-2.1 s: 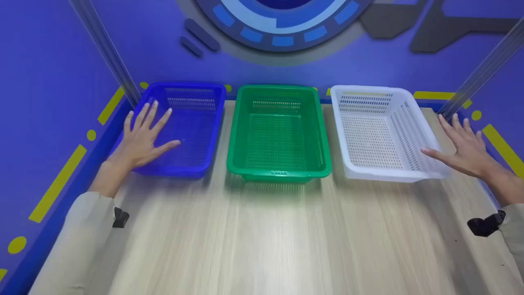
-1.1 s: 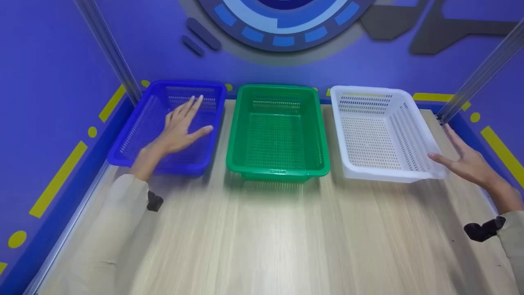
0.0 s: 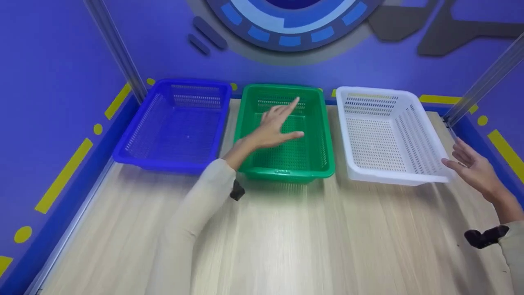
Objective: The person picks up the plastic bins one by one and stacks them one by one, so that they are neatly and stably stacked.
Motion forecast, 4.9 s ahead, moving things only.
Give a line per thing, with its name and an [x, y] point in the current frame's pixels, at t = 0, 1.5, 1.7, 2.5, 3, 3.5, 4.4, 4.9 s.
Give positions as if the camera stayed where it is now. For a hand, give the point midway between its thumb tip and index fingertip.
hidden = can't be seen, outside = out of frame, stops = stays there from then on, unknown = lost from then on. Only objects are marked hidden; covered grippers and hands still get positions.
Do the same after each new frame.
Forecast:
white perforated plastic bin: [388, 134] [387, 133] [387, 133] [389, 134] [398, 126] [401, 112] stops
left hand: [302, 118] [359, 142] [357, 143] [356, 143] [359, 132] [355, 117] [350, 120] [350, 120]
right hand: [449, 150] [438, 158] [439, 158] [441, 156] [452, 149] [457, 137] stops

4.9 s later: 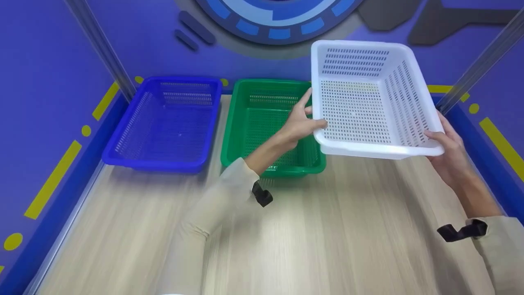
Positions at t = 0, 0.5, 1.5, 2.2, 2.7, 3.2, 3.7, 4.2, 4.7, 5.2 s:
white perforated plastic bin: [371, 98] [362, 102] [323, 104] [295, 106] [296, 105] [295, 104] [296, 104] [296, 103] [294, 107] [296, 110]
left hand: [320, 109] [309, 110] [270, 113] [245, 116] [245, 116] [246, 119] [246, 118] [247, 117] [248, 121] [249, 126]
right hand: [428, 122] [417, 122] [380, 126] [351, 127] [350, 127] [349, 128] [351, 127] [352, 127] [349, 131] [349, 133]

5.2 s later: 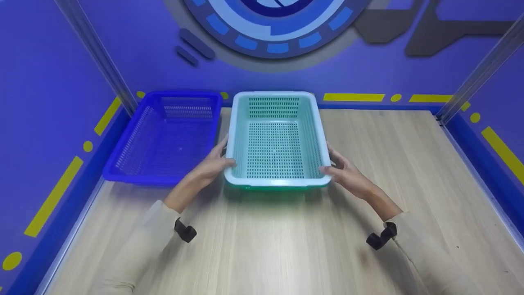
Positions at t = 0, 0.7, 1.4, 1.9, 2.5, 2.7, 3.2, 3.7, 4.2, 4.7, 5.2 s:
left hand: [236, 151] [238, 147] [232, 143] [209, 136] [157, 139] [137, 140] [117, 144] [114, 149] [124, 154] stops
right hand: [324, 157] [324, 156] [336, 153] [330, 144] [274, 146] [257, 149] [240, 150] [226, 151] [212, 154] stops

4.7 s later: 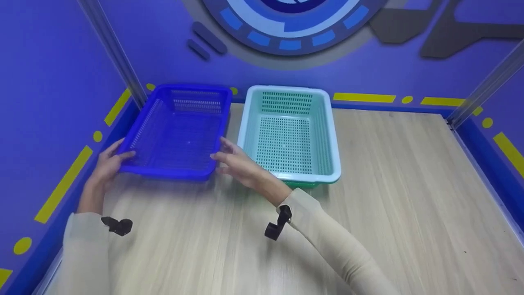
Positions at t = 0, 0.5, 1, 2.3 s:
blue perforated plastic bin: [178, 130] [179, 130] [178, 123] [182, 109]
left hand: [137, 147] [135, 148] [130, 143] [128, 135]
right hand: [219, 150] [222, 148] [229, 141] [236, 129]

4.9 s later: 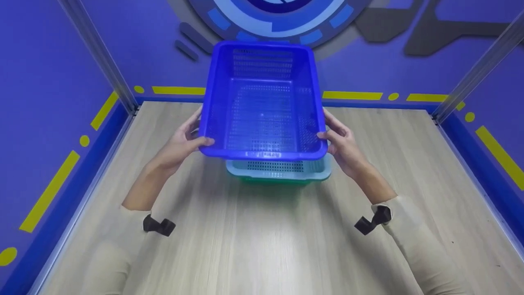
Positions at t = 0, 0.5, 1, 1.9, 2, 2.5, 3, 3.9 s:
blue perforated plastic bin: [264, 102] [276, 105] [283, 108] [282, 121] [282, 120] [279, 123] [279, 127] [280, 130]
left hand: [212, 125] [225, 127] [236, 128] [238, 135] [238, 135] [236, 138] [237, 144] [237, 148]
right hand: [323, 123] [335, 126] [341, 129] [336, 138] [335, 139] [330, 142] [329, 147] [330, 149]

